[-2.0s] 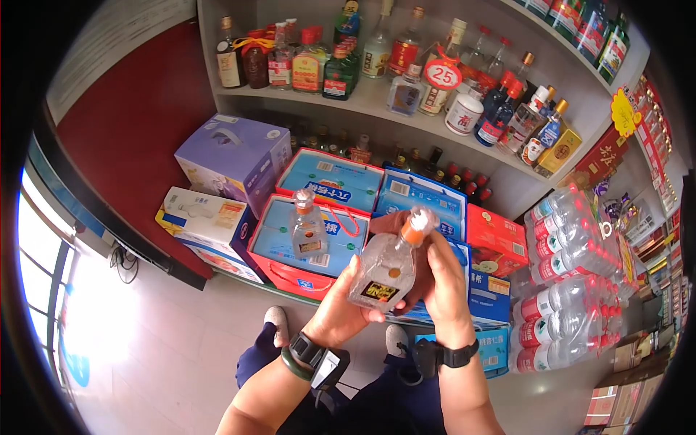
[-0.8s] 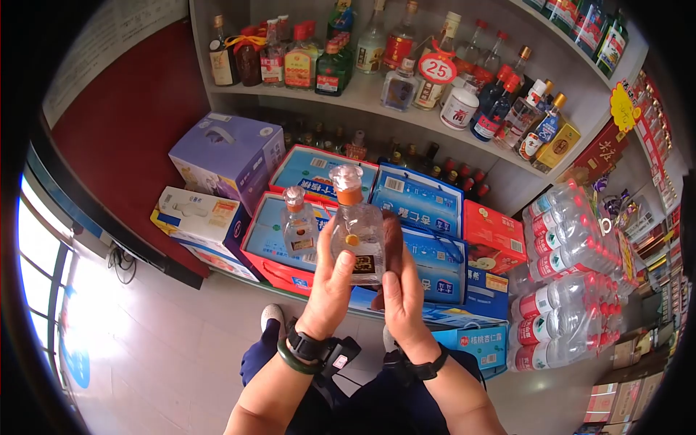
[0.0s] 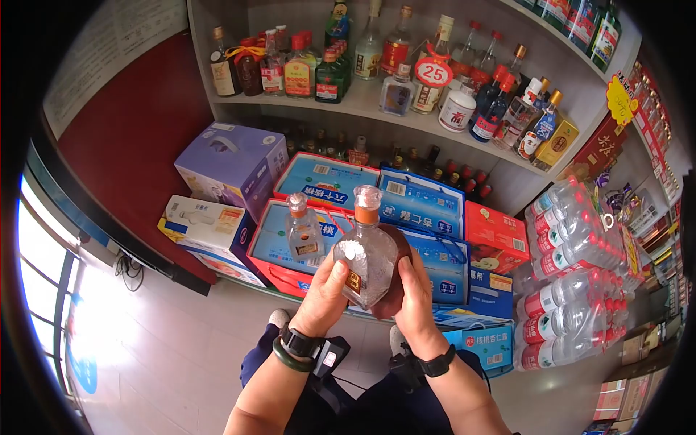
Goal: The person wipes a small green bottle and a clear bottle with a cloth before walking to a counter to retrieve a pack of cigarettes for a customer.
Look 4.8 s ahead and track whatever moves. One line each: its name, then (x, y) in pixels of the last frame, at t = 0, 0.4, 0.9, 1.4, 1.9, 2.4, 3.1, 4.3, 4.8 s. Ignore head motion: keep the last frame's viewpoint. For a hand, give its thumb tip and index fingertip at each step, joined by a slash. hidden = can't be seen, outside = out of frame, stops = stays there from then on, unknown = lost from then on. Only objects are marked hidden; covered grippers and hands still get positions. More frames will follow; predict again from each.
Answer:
clear glass liquor bottle with orange neck: (365, 253) (372, 250) (355, 251) (377, 267) (390, 256) (394, 265) (370, 256) (384, 255) (386, 253)
brown cloth: (395, 277) (399, 261) (388, 257) (403, 257) (404, 297) (423, 260) (402, 257) (405, 281) (403, 289)
left hand: (344, 261)/(364, 240) (368, 273)/(360, 234) (356, 277)/(343, 231) (378, 292)/(365, 240) (376, 262)/(369, 234) (408, 294)/(379, 243) (367, 276)/(364, 240) (379, 266)/(370, 239) (403, 292)/(368, 240)
right hand: (405, 257)/(387, 237) (408, 267)/(408, 230) (398, 265)/(397, 224) (418, 260)/(410, 220) (428, 260)/(410, 235) (432, 261)/(423, 223) (412, 266)/(406, 232) (415, 266)/(417, 229) (416, 260)/(410, 228)

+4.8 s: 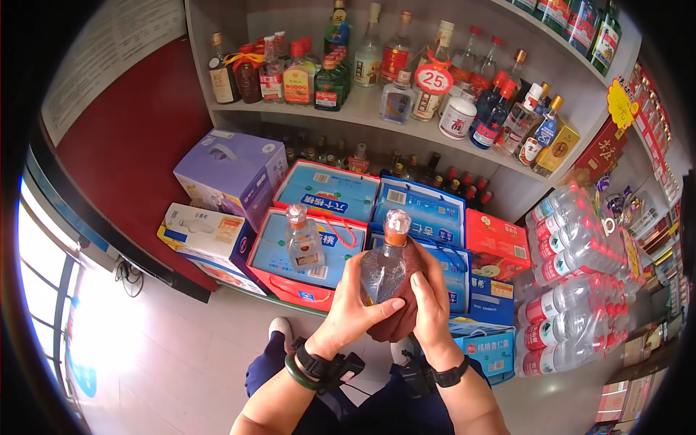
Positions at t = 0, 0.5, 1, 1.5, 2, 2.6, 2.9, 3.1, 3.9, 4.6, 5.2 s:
clear glass liquor bottle with orange neck: (386, 264) (373, 272) (364, 264) (376, 266) (377, 257) (378, 268) (350, 255) (344, 259) (338, 249) (365, 270) (352, 245)
brown cloth: (403, 301) (396, 305) (391, 294) (396, 314) (405, 282) (395, 313) (377, 312) (373, 323) (391, 310) (383, 322) (435, 287)
left hand: (404, 304)/(368, 251) (385, 303)/(368, 257) (368, 289)/(354, 242) (369, 291)/(364, 243) (396, 290)/(365, 243) (392, 306)/(362, 249) (370, 293)/(336, 238) (373, 294)/(311, 236) (367, 280)/(312, 232) (393, 302)/(342, 244) (374, 273)/(335, 234)
right hand: (417, 272)/(411, 240) (414, 275)/(400, 239) (401, 286)/(402, 244) (421, 271)/(397, 252) (410, 293)/(417, 254) (415, 266)/(390, 244) (406, 282)/(379, 259) (399, 285)/(369, 275) (412, 283)/(378, 279) (406, 272)/(377, 258) (468, 251)/(438, 249)

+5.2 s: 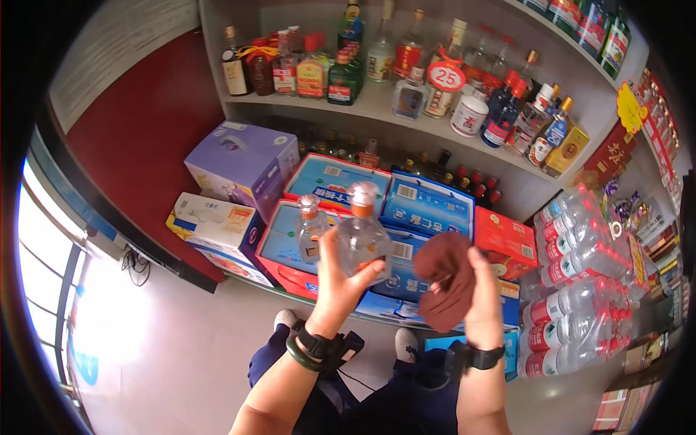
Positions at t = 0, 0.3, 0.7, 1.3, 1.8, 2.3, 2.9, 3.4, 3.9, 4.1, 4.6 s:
clear glass liquor bottle with orange neck: (362, 237) (382, 250) (387, 272) (354, 253) (342, 235) (330, 232) (338, 230) (345, 225) (347, 225) (331, 229) (328, 232)
clear glass liquor bottle with orange neck: (312, 231) (312, 231) (312, 231) (312, 231) (312, 230) (302, 229) (294, 227) (296, 223) (302, 222) (300, 221) (291, 228)
brown cloth: (444, 281) (438, 262) (439, 263) stops
left hand: (384, 265)/(346, 226) (397, 281)/(363, 236) (394, 305)/(374, 251) (306, 260)/(270, 222) (324, 255)/(291, 213) (322, 249)/(291, 205) (309, 249)/(275, 200) (307, 248)/(279, 202) (310, 248)/(282, 200) (311, 247)/(279, 201) (240, 230)/(225, 210)
right hand: (477, 246)/(447, 243) (444, 259)/(450, 237) (406, 267)/(402, 245) (375, 245)/(376, 230) (347, 231)/(355, 216) (334, 227)/(341, 213) (346, 231)/(346, 200) (355, 247)/(354, 207) (352, 252)/(353, 208) (339, 247)/(342, 206) (441, 163)/(452, 137)

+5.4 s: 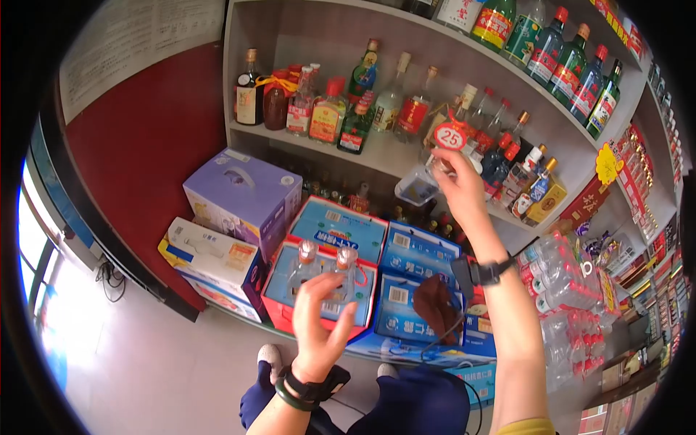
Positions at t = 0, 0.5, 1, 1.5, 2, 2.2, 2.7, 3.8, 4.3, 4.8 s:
brown cloth: (437, 307) (437, 307) (444, 301) (412, 315) (428, 327) (418, 321) (423, 330) (405, 307) hidden hidden
small square clear bottle with gold cap: (420, 184) (411, 337) (410, 308) (414, 323) (424, 317) (408, 306) (425, 315) hidden hidden hidden
left hand: (350, 308)/(340, 278) (393, 343)/(390, 315) (402, 323)/(389, 292) (402, 343)/(397, 311) (410, 332)/(405, 307) (402, 325)/(392, 294) (411, 334)/(392, 286) (408, 360)/(402, 343) (371, 336)/(370, 325) (393, 372)/(388, 342)
right hand: (436, 173)/(436, 152) (472, 299)/(479, 269) (457, 302)/(459, 284) (434, 298)/(418, 283) (440, 311)/(424, 298) (424, 321)/(428, 297) (436, 314)/(429, 294) (437, 344)/(441, 312) (406, 329)/(409, 299) (465, 297)/(451, 281)

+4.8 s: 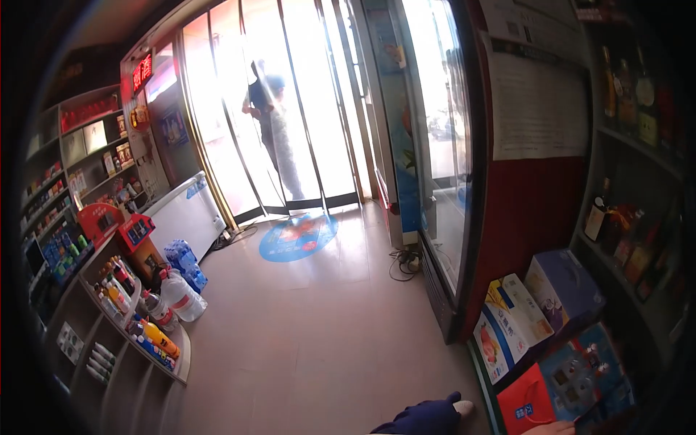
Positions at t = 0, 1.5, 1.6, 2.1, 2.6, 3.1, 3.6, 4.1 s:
small square clear bottle with gold cap: hidden (591, 429) (598, 420) (600, 425) (610, 414) hidden hidden hidden
left hand: outside/(574, 434) outside/(601, 424) (594, 434)/(606, 413) outside/(606, 415) (586, 429)/(603, 407) unknown

